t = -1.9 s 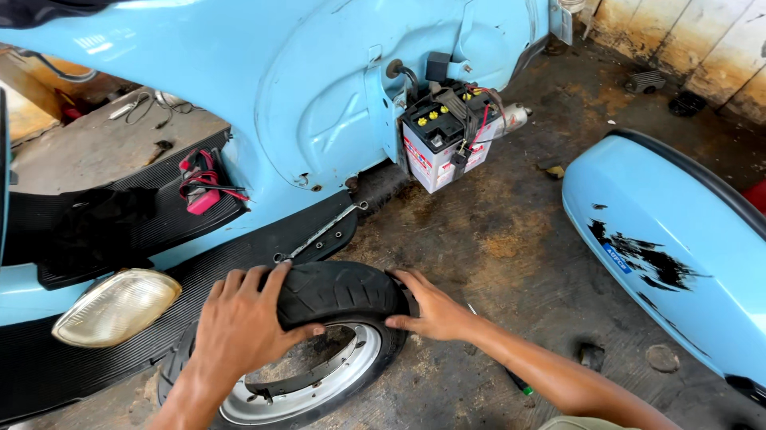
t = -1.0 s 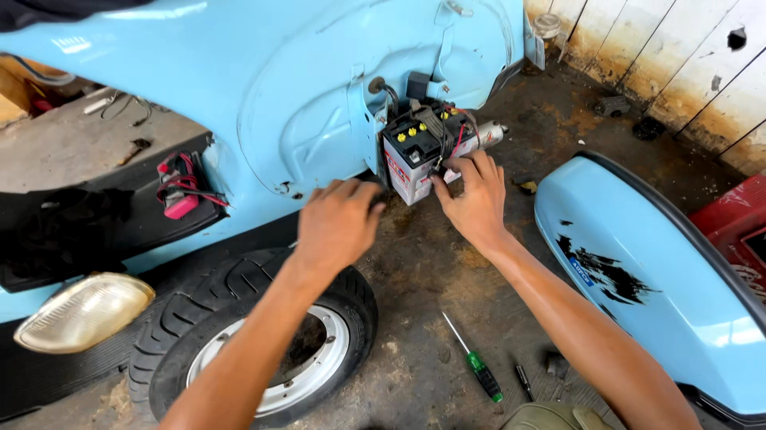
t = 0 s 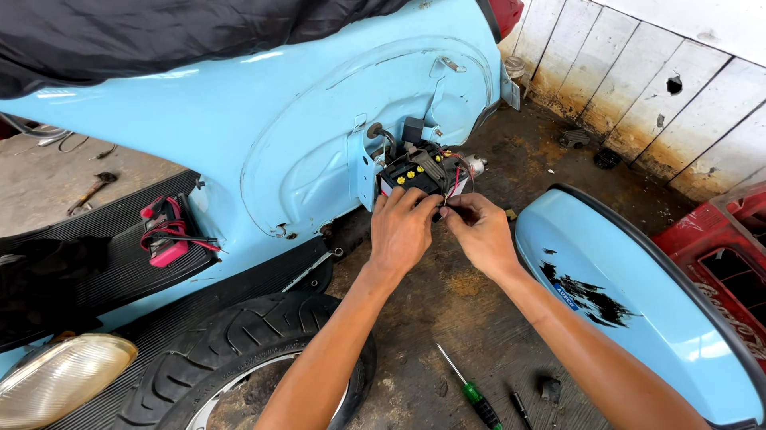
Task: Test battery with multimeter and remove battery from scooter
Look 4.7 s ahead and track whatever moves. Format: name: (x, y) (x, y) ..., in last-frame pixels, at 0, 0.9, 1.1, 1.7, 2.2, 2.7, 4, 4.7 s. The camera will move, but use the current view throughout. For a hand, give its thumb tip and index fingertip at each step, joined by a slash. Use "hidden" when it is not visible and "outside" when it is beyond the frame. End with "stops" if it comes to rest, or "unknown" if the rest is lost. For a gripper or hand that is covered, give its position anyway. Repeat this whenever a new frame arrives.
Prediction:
green and black screwdriver: (470, 391) (470, 391) (470, 391) (470, 391) (470, 391) (470, 391) (516, 229) (521, 225)
left hand: (430, 205)/(438, 197) (438, 211)/(439, 200) (435, 209)/(438, 201) (434, 207)/(441, 197) (438, 207)/(442, 187) (425, 212)/(425, 183) (452, 160)/(459, 163) (458, 161)/(462, 164)
right hand: (444, 211)/(449, 205) (447, 206)/(450, 203) (443, 207)/(448, 204) (443, 205)/(446, 203) (447, 203)/(448, 203) (460, 223)/(458, 226) (521, 239)/(520, 222) (529, 230)/(523, 217)

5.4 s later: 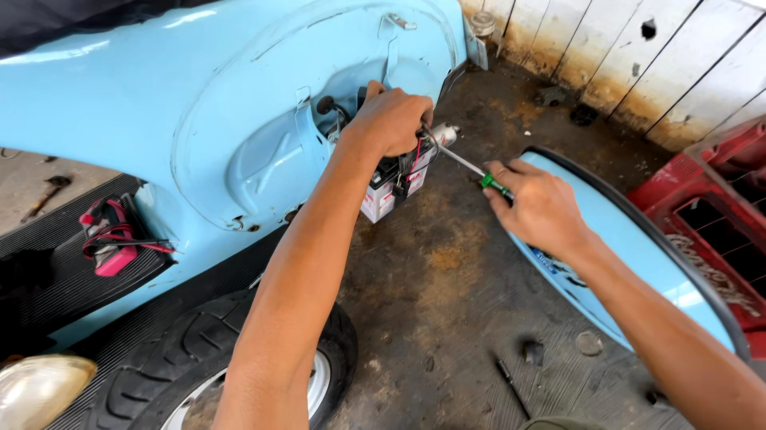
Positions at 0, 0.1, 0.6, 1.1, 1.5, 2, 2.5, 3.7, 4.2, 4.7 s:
green and black screwdriver: (487, 180) (488, 183) (483, 192) (487, 197) (491, 184) (492, 193) (490, 198) (491, 194) (489, 194) (483, 200)
right hand: (487, 195)/(487, 171) (485, 203)/(494, 167) (466, 201)/(475, 180) (465, 178)/(463, 190) (473, 174)/(472, 185) (464, 183)/(470, 183) (461, 181)/(464, 188) (465, 178)/(463, 184) (460, 176)/(457, 190) (460, 177)/(460, 191)

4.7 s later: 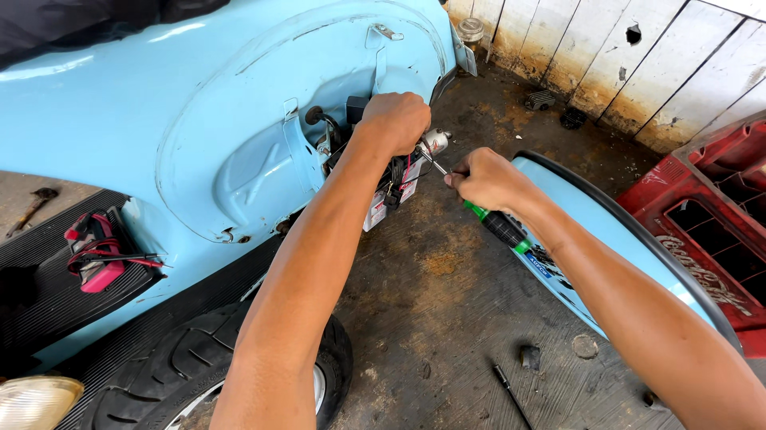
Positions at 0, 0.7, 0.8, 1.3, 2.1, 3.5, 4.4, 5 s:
green and black screwdriver: (475, 205) (485, 200) (483, 200) (481, 199) (479, 200) (453, 188) stops
left hand: (402, 129)/(403, 140) (403, 127)/(402, 137) (402, 128)/(403, 138) (403, 128)/(404, 139) (402, 133)/(405, 141) (406, 136)/(413, 122) (411, 133)/(421, 129) (425, 118)/(432, 121)
right hand: (453, 181)/(453, 195) (453, 175)/(451, 193) (454, 176)/(450, 193) (452, 174)/(448, 190) (446, 175)/(448, 184) (422, 152)/(423, 152) (424, 155)/(425, 156) (427, 156)/(429, 152)

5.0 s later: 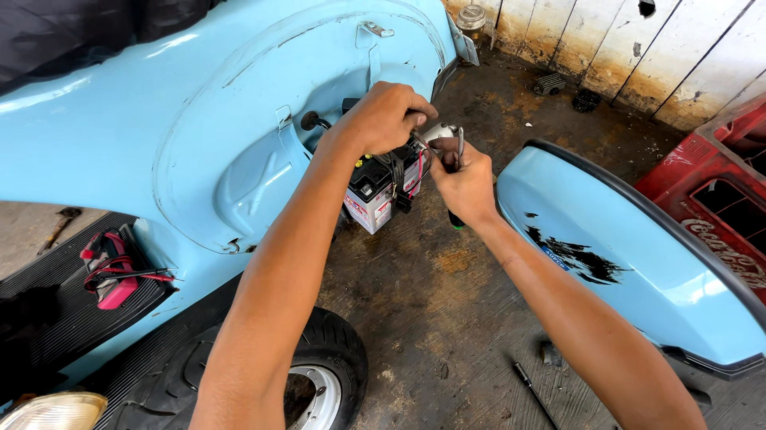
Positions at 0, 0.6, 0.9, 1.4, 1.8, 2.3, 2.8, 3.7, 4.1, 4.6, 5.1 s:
green and black screwdriver: (458, 182) (466, 178) (465, 179) (461, 184) (460, 184) (456, 188) (459, 188) (459, 192) (481, 243) (491, 335) (489, 328)
red battery lead with fuse holder: (419, 167) (422, 160) (423, 161) (420, 162) (419, 162) (416, 164) (418, 164) (417, 165) (415, 198) stops
left hand: (425, 116)/(433, 118) (429, 127)/(435, 130) (430, 133)/(434, 131) (430, 136)/(439, 133) (428, 139)/(438, 134) (426, 141)/(436, 135) (428, 145)/(435, 139) (433, 144)/(441, 138) (426, 125)/(434, 116) (358, 141)/(362, 134) (347, 222)/(342, 212)
right hand: (430, 155)/(432, 150) (440, 148)/(442, 142) (440, 149)/(441, 144) (437, 148)/(437, 152) (439, 147)/(437, 148) (439, 145)/(428, 156) (439, 147)/(435, 155) (448, 141)/(436, 161) (471, 197)/(458, 213) (468, 295)/(475, 295) (450, 225)/(457, 219)

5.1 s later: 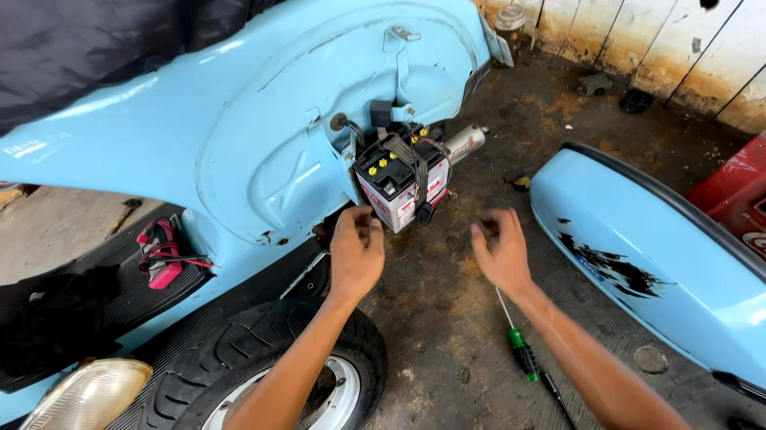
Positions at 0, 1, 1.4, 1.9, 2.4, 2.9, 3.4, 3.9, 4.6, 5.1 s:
Yuasa battery with yellow caps: (403, 179) (403, 179) (403, 179) (404, 174) (408, 174) (402, 172) (410, 176) (410, 176) (410, 197) (420, 264)
black rubber battery strap: (413, 160) (375, 149) (371, 152) (381, 153) (429, 174) (429, 180) (445, 206) (440, 251) (465, 290) (465, 290)
red battery lead with fuse holder: (437, 198) (437, 198) (437, 198) (437, 198) (437, 198) (437, 198) (437, 198) (448, 189) (466, 173) (471, 186)
left hand: (372, 223)/(368, 213) (377, 159)/(373, 160) (368, 148)/(370, 151) (379, 145)/(379, 156) (410, 162)/(405, 172) (417, 209)/(377, 170) (413, 201)/(363, 169) (420, 207)/(361, 179) (427, 217)/(366, 200) (433, 288)/(374, 263)
right hand: (476, 231)/(484, 225) (396, 156)/(412, 144) (391, 152)/(406, 140) (395, 149)/(409, 140) (422, 176)/(434, 161) (416, 182)/(430, 173) (452, 210)/(458, 203) (427, 231)/(441, 219) (468, 198)/(478, 198) (474, 191)/(477, 174)

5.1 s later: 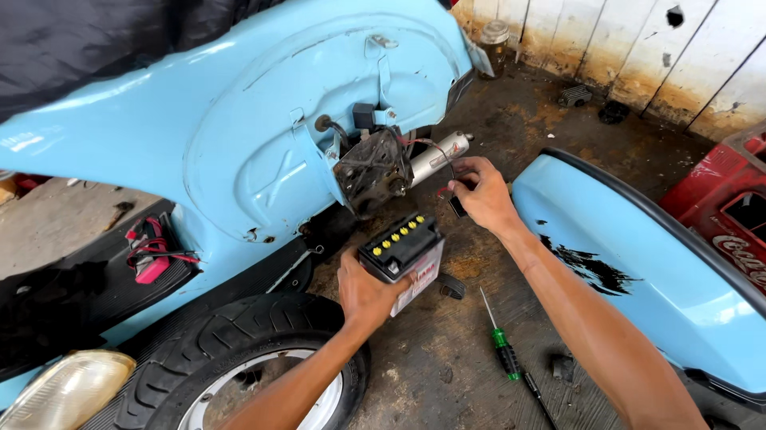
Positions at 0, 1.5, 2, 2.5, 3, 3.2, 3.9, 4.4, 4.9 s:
Yuasa battery with yellow caps: (402, 257) (404, 298) (427, 316) (429, 322) (426, 327) (429, 327) (431, 327) (431, 321) (430, 205)
red battery lead with fuse holder: (451, 182) (420, 190) (420, 190) (420, 190) (420, 190) (420, 190) (420, 190) (420, 190) hidden
left hand: (412, 276)/(357, 253) (402, 335)/(353, 284) (423, 345)/(391, 295) (427, 348)/(396, 305) (426, 351)/(393, 310) (428, 349)/(394, 307) (432, 351)/(394, 308) (435, 340)/(395, 304) (396, 205)/(378, 184)
right hand: (453, 185)/(456, 169) (416, 334)/(417, 277) (439, 344)/(449, 278) (438, 348)/(447, 292) (442, 350)/(446, 294) (447, 346)/(448, 291) (447, 347)/(448, 293) (448, 342)/(450, 294) (448, 218)/(461, 212)

